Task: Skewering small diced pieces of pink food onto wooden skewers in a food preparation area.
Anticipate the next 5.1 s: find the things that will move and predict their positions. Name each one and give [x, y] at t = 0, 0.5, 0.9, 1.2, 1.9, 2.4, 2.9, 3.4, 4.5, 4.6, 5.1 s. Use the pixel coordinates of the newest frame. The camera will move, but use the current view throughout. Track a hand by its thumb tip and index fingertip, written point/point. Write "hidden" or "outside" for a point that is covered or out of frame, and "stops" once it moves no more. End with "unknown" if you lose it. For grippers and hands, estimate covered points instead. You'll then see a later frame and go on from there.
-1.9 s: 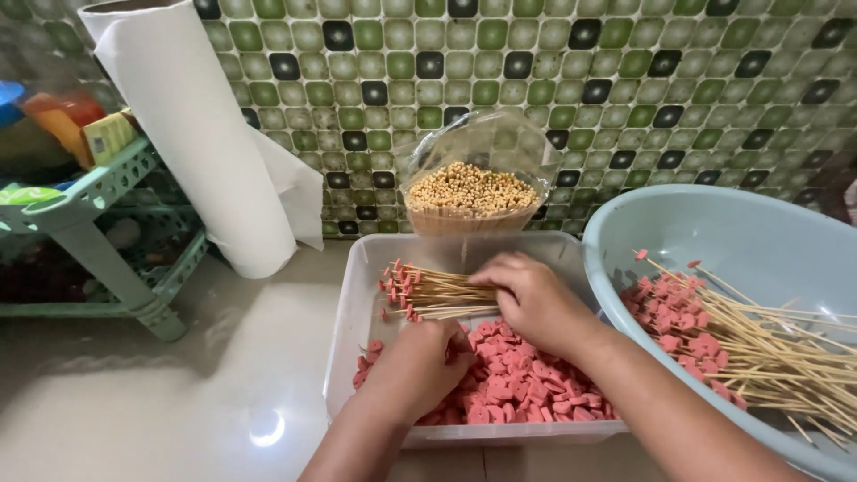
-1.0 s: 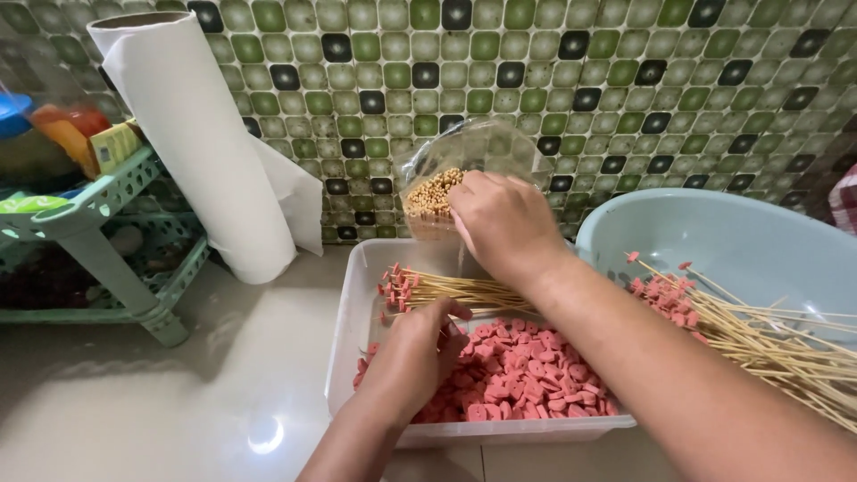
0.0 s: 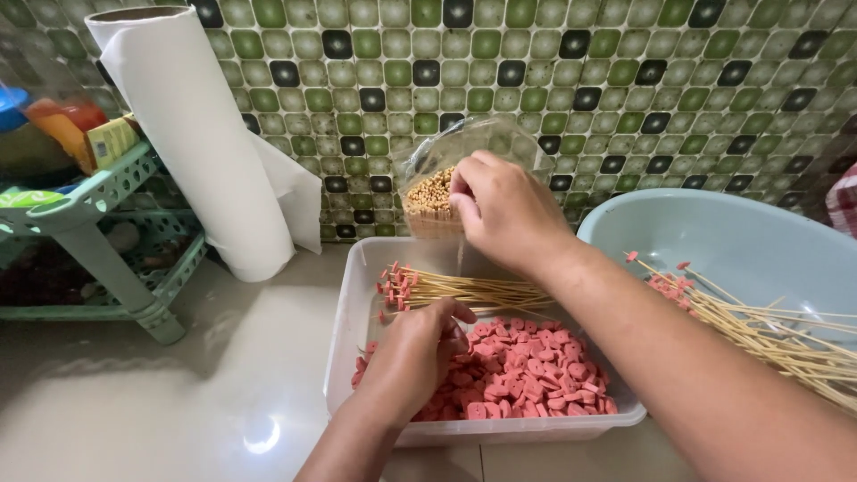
wooden skewer: hidden [481, 155] [576, 193] [525, 290] [482, 292] [459, 316] [470, 314] [475, 316] hidden hidden hidden
small pink food piece: hidden hidden hidden hidden [411, 278] [392, 279] [402, 276] [413, 277] hidden hidden hidden
left hand: [436, 345]/[469, 326] [431, 338]/[466, 329] [414, 284]/[431, 273] [428, 301]/[448, 293] [407, 287]/[411, 263] [386, 282]/[381, 268] [397, 288]/[397, 263] [407, 300]/[412, 273] [459, 361]/[457, 370] [446, 358]/[454, 369] [466, 358]/[455, 350]
right hand: [460, 197]/[464, 205] [507, 92]/[492, 109] [697, 73]/[701, 83] [577, 267]/[584, 260] [556, 339]/[525, 313] [534, 360]/[502, 329] [544, 359]/[509, 325] [543, 356]/[509, 323] [473, 285]/[496, 303] [457, 232]/[477, 260] [482, 210]/[480, 218]

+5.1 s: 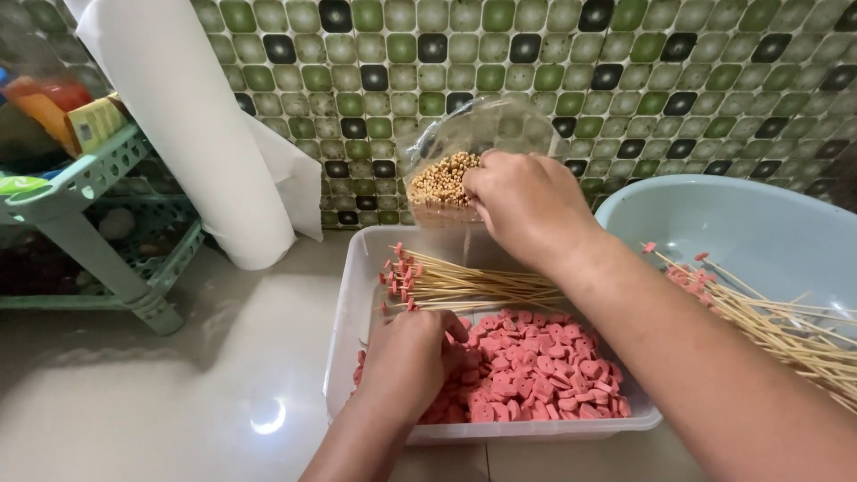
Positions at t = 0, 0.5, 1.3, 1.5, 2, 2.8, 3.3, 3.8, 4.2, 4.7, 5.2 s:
wooden skewer: hidden hidden [612, 255] [564, 328] [545, 386] [564, 351] [537, 353] [530, 350] [469, 285] [474, 287] [510, 253]
left hand: [473, 353]/[462, 344] [433, 347]/[466, 331] [432, 311]/[446, 303] [461, 322]/[462, 306] [476, 365]/[483, 364] [433, 372]/[453, 360] [410, 371]/[442, 346] [414, 354]/[447, 326] [484, 327]/[456, 269] [488, 333]/[468, 288] [506, 334]/[511, 328]
right hand: [492, 197]/[490, 206] [524, 197]/[494, 201] [750, 132]/[738, 141] [636, 250]/[615, 261] [572, 402]/[573, 404] [643, 358]/[637, 377] [606, 359]/[606, 378] [597, 357]/[600, 376] [488, 341]/[481, 341] [497, 341]/[480, 333] [504, 325]/[502, 333]

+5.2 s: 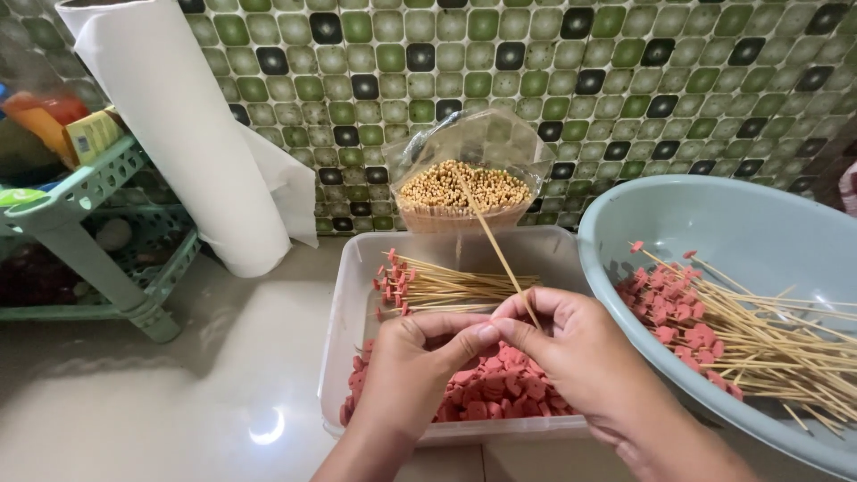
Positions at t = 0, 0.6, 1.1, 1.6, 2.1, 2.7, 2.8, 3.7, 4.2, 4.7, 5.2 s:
wooden skewer: [498, 252] [466, 295] [459, 316] [458, 316] [463, 316] [470, 276] [460, 273] hidden hidden hidden hidden
small pink food piece: [487, 329] [435, 300] [401, 281] [397, 279] [405, 280] [415, 252] hidden hidden hidden hidden hidden
left hand: [496, 329]/[501, 324] [421, 290]/[434, 309] [396, 287]/[407, 280] [394, 286]/[405, 281] [406, 288]/[403, 277] [430, 324]/[409, 282] [435, 335]/[431, 321] [434, 366]/[424, 371] [427, 368]/[428, 354] [430, 360]/[430, 365] [431, 358]/[426, 369]
right hand: [493, 321]/[492, 330] [525, 352]/[491, 299] [522, 361]/[483, 317] [523, 360]/[484, 316] [530, 361]/[486, 318] [520, 305]/[494, 286] [523, 287]/[495, 289] [457, 180]/[436, 173] [469, 212]/[479, 208] [489, 195]/[477, 219] [487, 171]/[485, 179]

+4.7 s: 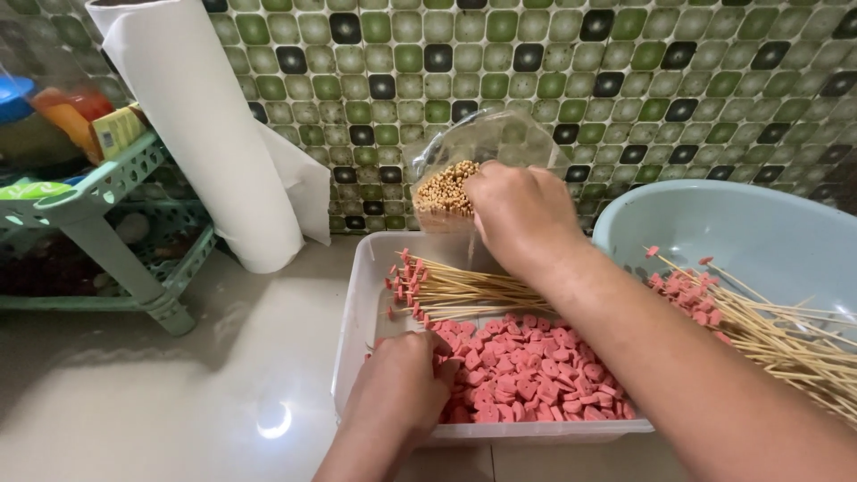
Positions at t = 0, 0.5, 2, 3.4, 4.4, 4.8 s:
wooden skewer: hidden [493, 193] [558, 339] [503, 321] [500, 316] [486, 328]
left hand: [443, 363]/[442, 368] [444, 360]/[438, 372] [471, 362]/[461, 383] [431, 363]/[421, 347] [417, 349]/[433, 330] [424, 316]/[413, 297]
right hand: [505, 198]/[493, 223] [506, 175]/[504, 183] [644, 309]/[635, 303] [569, 345]/[558, 340] [567, 349]/[554, 334] [574, 369]/[536, 332]

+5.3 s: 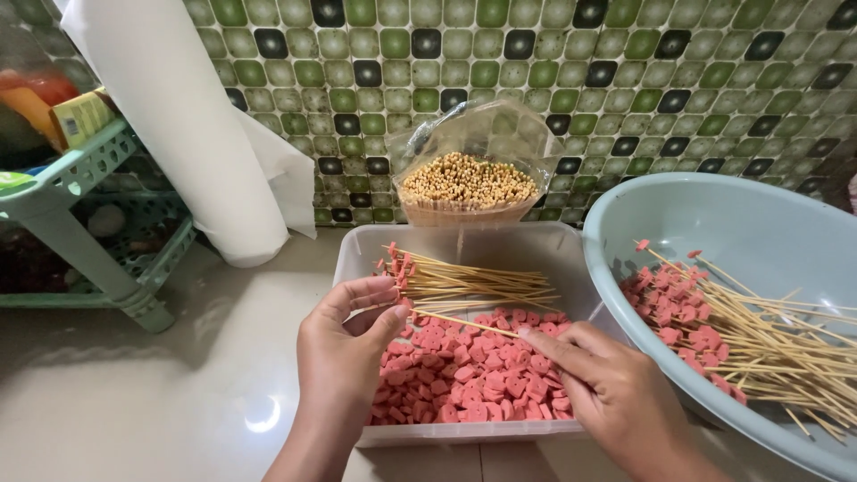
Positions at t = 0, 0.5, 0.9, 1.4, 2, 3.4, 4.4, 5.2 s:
wooden skewer: [475, 324] [480, 319] [483, 318] [485, 326] [454, 271] hidden hidden hidden
wooden skewer: hidden hidden hidden hidden hidden hidden [549, 86] [522, 289]
small pink food piece: [404, 305] [417, 300] [422, 299] hidden hidden hidden hidden hidden
left hand: [404, 307]/[395, 288] [424, 310]/[403, 272] [431, 322]/[417, 274] [432, 325]/[427, 297] [425, 332]/[431, 338] [431, 359]/[425, 363] [433, 348]/[422, 378] [409, 305]/[421, 332]
right hand: [562, 362]/[525, 332] [563, 361]/[530, 326] [565, 359]/[529, 325] [557, 356]/[524, 328] [512, 284]/[477, 278] [479, 202]/[493, 209] outside [594, 245]/[594, 243]

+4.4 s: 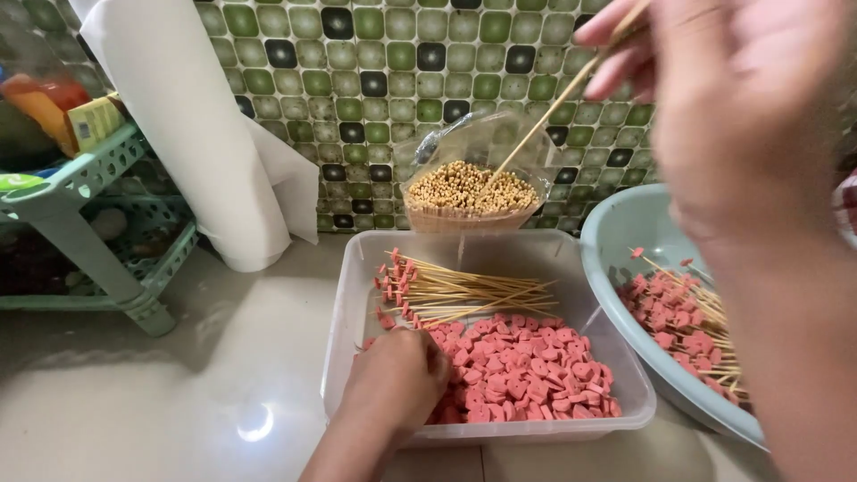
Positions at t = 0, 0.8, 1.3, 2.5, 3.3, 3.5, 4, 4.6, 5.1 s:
wooden skewer: [558, 102] [527, 294] [508, 340] [480, 326] [487, 319] [502, 298] [453, 271] hidden hidden
small pink food piece: hidden hidden hidden [405, 300] [417, 289] [437, 259] hidden hidden hidden
left hand: [437, 353]/[426, 382] [415, 310]/[426, 336] [424, 319]/[422, 347] [397, 295]/[410, 308] [422, 315]/[421, 281] [413, 311]/[395, 273] [435, 350]/[443, 348] [454, 374]/[450, 379] [430, 374]/[466, 374]
right hand: outside/[615, 22] [597, 252]/[597, 250] [579, 342]/[563, 329] [557, 365]/[512, 335] [553, 356]/[512, 325] [573, 338]/[529, 305] [526, 287]/[482, 283] [490, 293]/[478, 288] [496, 210]/[509, 214]

